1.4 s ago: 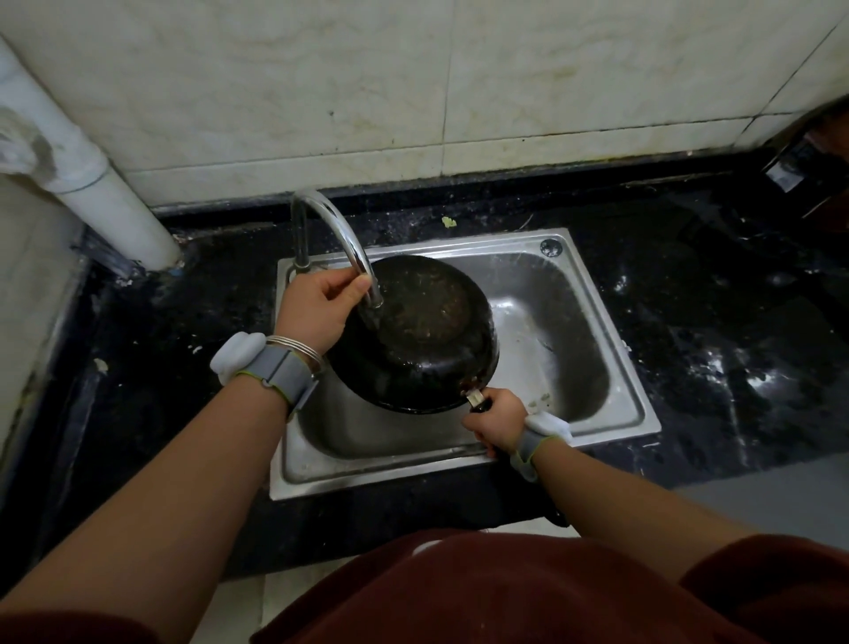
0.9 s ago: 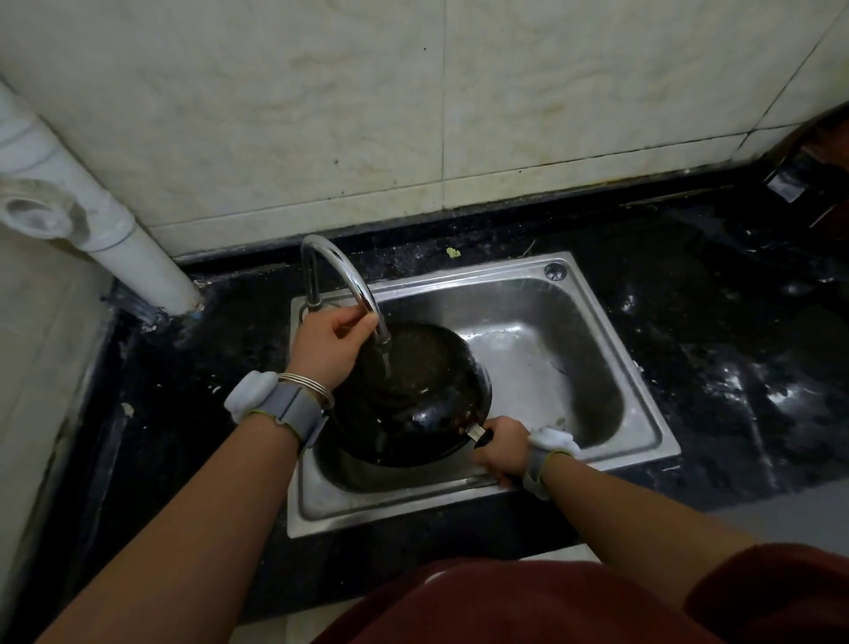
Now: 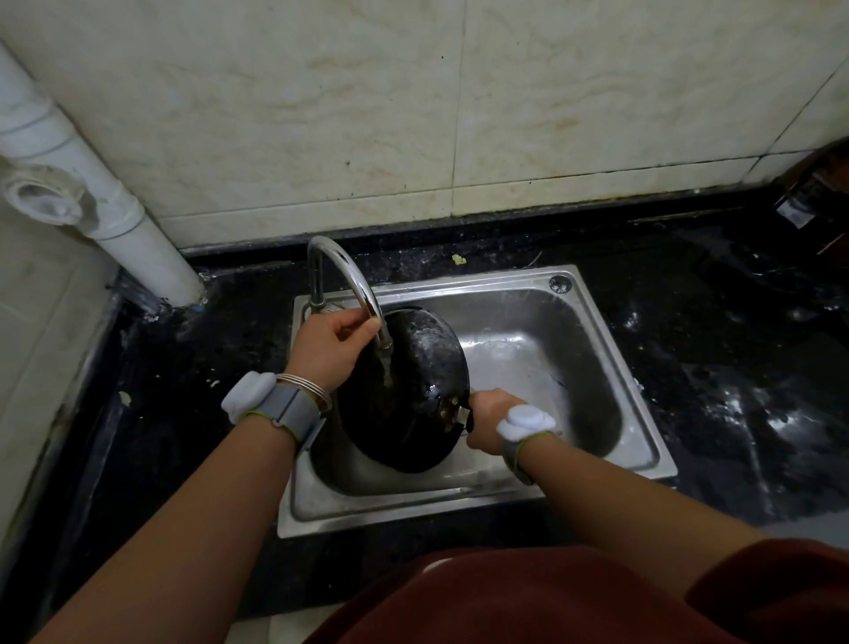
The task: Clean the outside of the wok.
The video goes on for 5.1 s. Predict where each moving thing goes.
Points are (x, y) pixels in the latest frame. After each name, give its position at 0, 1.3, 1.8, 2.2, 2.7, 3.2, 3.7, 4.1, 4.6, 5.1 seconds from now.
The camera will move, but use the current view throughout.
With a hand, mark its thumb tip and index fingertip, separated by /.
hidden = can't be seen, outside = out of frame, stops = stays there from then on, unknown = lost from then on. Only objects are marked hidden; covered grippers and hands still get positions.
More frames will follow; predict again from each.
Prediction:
black wok with red and black handle: (405, 389) (391, 419) (399, 415) (400, 421) (416, 418) (433, 413) (433, 420) (451, 402) (422, 399) (449, 388)
left hand: (375, 319)/(379, 317) (376, 321)/(375, 315) (376, 320)/(379, 318) (375, 319)/(375, 315) (374, 318)/(374, 317) (373, 318)/(373, 316) (375, 319)/(377, 320) (374, 319)/(374, 317) (372, 316)/(367, 311) (352, 367)/(350, 366)
right hand: (474, 432)/(470, 417) (435, 396)/(437, 401) (445, 402)/(450, 396) (482, 388)/(490, 402) (509, 386)/(508, 403) (535, 402)/(523, 402) (546, 417)/(532, 409) (555, 434)/(545, 422) (524, 439)/(514, 436) (546, 452)/(541, 442)

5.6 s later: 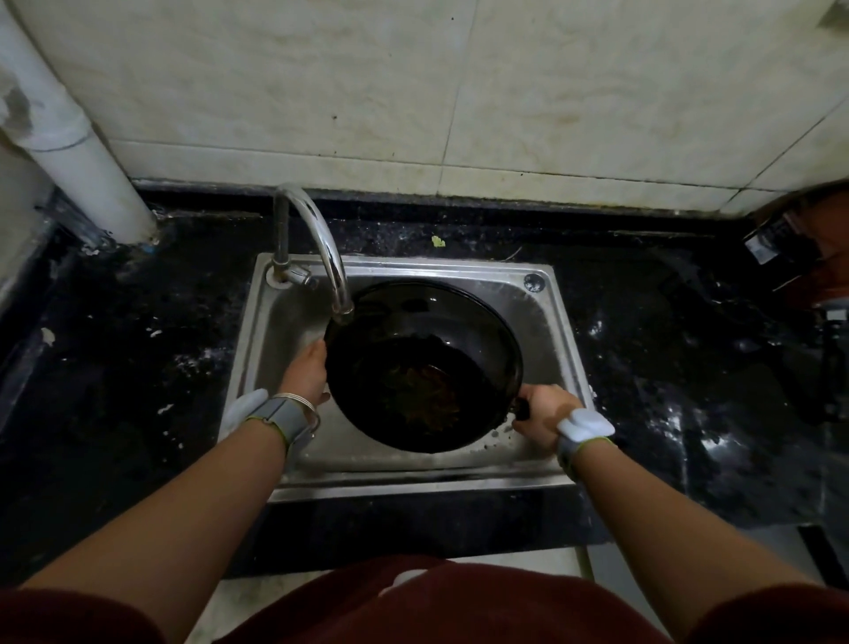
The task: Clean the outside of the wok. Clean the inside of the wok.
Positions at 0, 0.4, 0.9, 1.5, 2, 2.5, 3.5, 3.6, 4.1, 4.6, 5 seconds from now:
black wok with red and black handle: (423, 365) (420, 364) (422, 373) (419, 362) (418, 383) (418, 377) (412, 356) (414, 360) (440, 350) (452, 313) (438, 307)
left hand: (321, 336)/(339, 341) (330, 317)/(355, 333) (352, 330)/(359, 340) (339, 320)/(351, 337) (368, 328)/(369, 348) (343, 338)/(351, 352) (334, 378)/(336, 322) (338, 376)/(335, 321) (354, 348)/(357, 340) (367, 329)/(363, 342) (366, 359)/(351, 352)
right hand: (515, 421)/(501, 406) (514, 410)/(504, 406) (521, 413)/(516, 411) (521, 382)/(506, 380) (523, 360)/(517, 371) (522, 322)/(523, 341) (509, 450)/(518, 430) (505, 460)/(518, 441) (541, 416)/(541, 417) (558, 391)/(561, 389) (550, 382)/(550, 382)

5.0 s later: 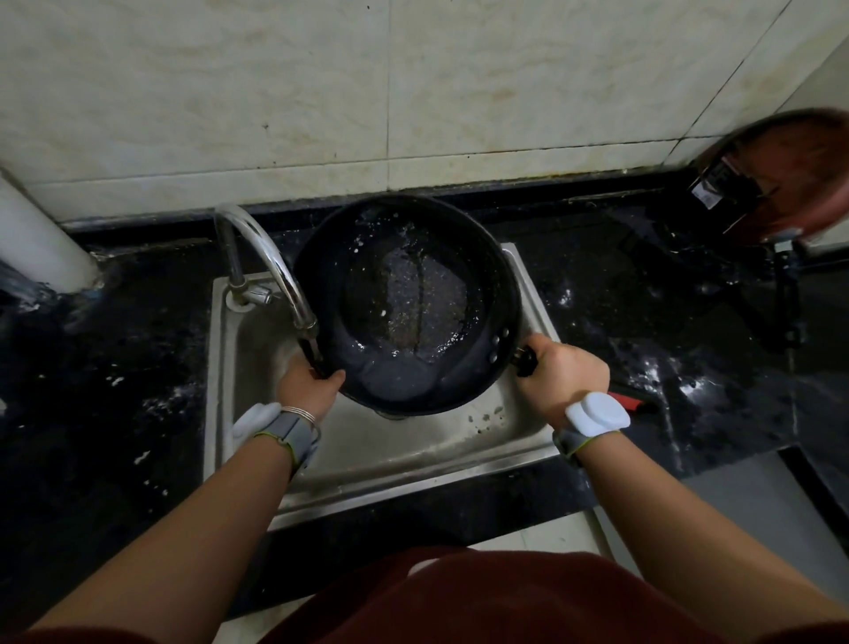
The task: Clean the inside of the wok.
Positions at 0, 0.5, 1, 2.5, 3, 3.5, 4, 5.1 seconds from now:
black wok with red and black handle: (406, 304) (403, 374) (378, 403) (346, 392) (337, 387) (331, 387) (357, 373) (364, 319)
left hand: (342, 369)/(327, 364) (329, 424)/(328, 437) (292, 408)/(291, 414) (264, 385)/(251, 414) (253, 398)/(240, 424) (248, 426)/(234, 456) (262, 368)/(243, 374) (254, 300)/(251, 312)
right hand: (527, 359)/(527, 359) (521, 404)/(518, 399) (491, 435)/(484, 424) (465, 422)/(458, 421) (447, 427)/(449, 414) (454, 379)/(449, 382) (482, 369)/(475, 370) (491, 338)/(479, 342)

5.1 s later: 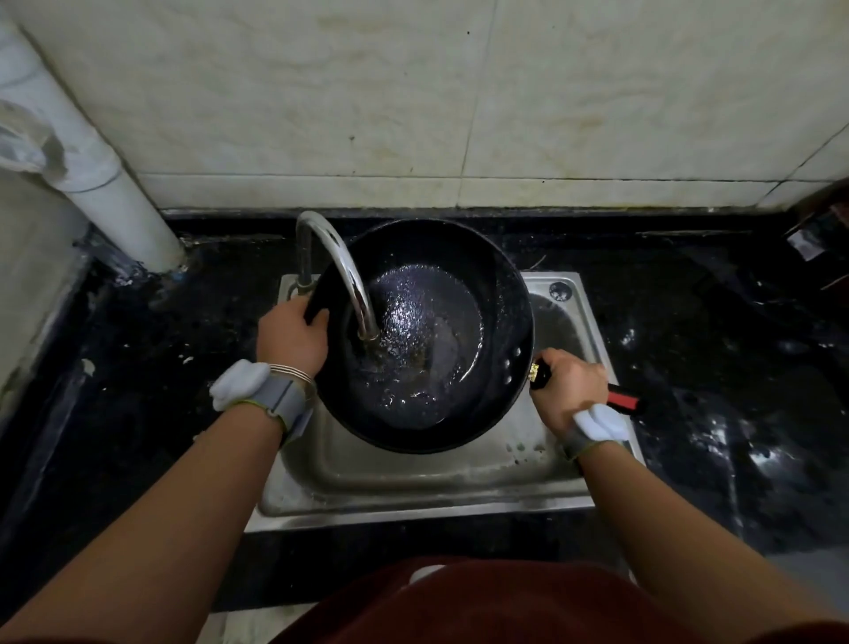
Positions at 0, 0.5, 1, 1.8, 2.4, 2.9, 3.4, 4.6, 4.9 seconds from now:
black wok with red and black handle: (421, 336) (404, 343) (418, 339) (393, 355) (351, 405) (338, 421) (345, 419) (359, 394) (355, 409)
left hand: (322, 305)/(317, 315) (301, 308)/(295, 326) (323, 297)/(317, 316) (289, 332)/(282, 349) (228, 393)/(220, 414) (203, 406)/(183, 442) (228, 393)/(208, 440) (240, 379)/(230, 406) (238, 394)/(236, 410)
right hand: (547, 373)/(533, 374) (529, 383)/(512, 382) (535, 391)/(520, 392) (516, 387)/(504, 385) (481, 408)/(468, 413) (457, 405)/(441, 415) (449, 415)/(433, 415) (481, 397)/(463, 396) (458, 439)/(468, 425)

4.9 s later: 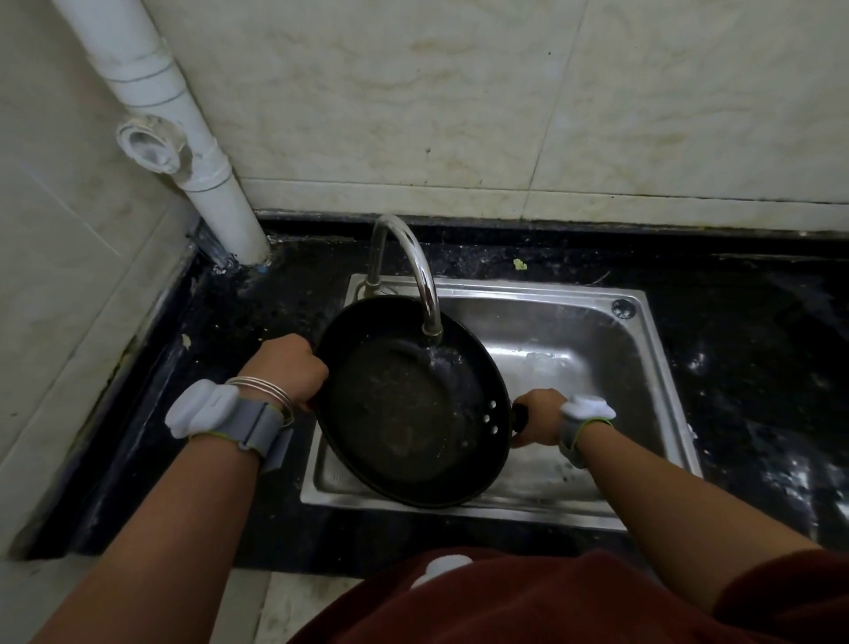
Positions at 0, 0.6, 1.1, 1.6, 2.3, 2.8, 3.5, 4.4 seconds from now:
black wok with red and black handle: (411, 401) (438, 367) (457, 348) (485, 373) (467, 388) (467, 392) (486, 402) (449, 421)
left hand: (313, 373)/(310, 387) (346, 337)/(335, 347) (361, 327)/(354, 331) (418, 359)/(388, 300) (490, 400)/(493, 357) (481, 393)/(482, 359) (454, 391)/(465, 342) (443, 345)/(417, 333)
right hand: (506, 444)/(518, 431) (555, 407)/(549, 418) (590, 388)/(583, 399) (603, 442)/(607, 444) (623, 418)/(615, 427) (627, 418)/(618, 424) (648, 406)/(643, 417) (593, 453)/(590, 458)

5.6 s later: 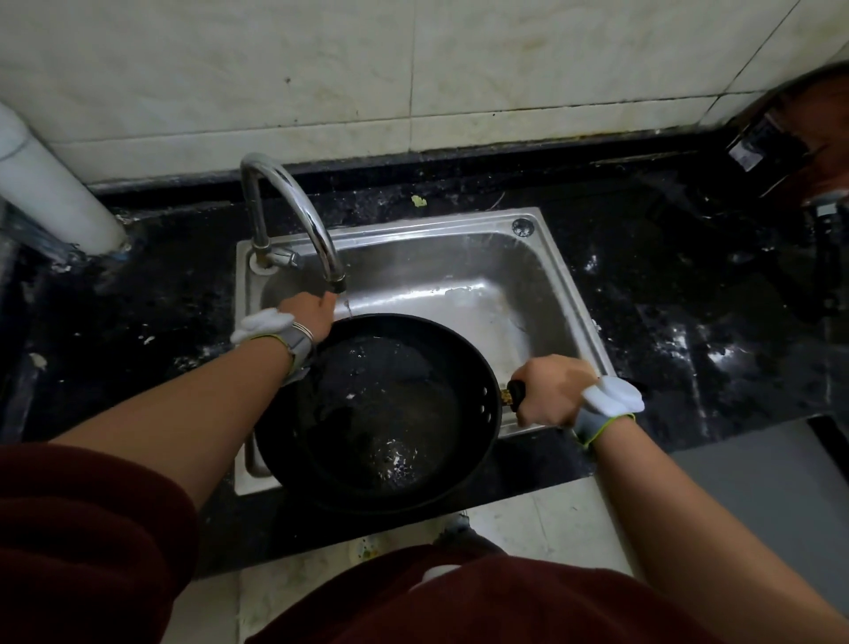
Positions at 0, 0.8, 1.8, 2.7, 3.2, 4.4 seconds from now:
black wok with red and black handle: (378, 413) (421, 335) (372, 328) (430, 274) (454, 238) (430, 281)
left hand: (333, 292)/(321, 318) (344, 368)/(341, 369) (277, 355)/(267, 353) (352, 311)/(343, 308) (376, 283)/(378, 282) (312, 260)/(299, 241)
right hand: (524, 407)/(523, 405) (550, 372)/(541, 378) (487, 378)/(489, 383) (559, 328)/(554, 339) (593, 297)/(586, 300) (555, 289)/(548, 293)

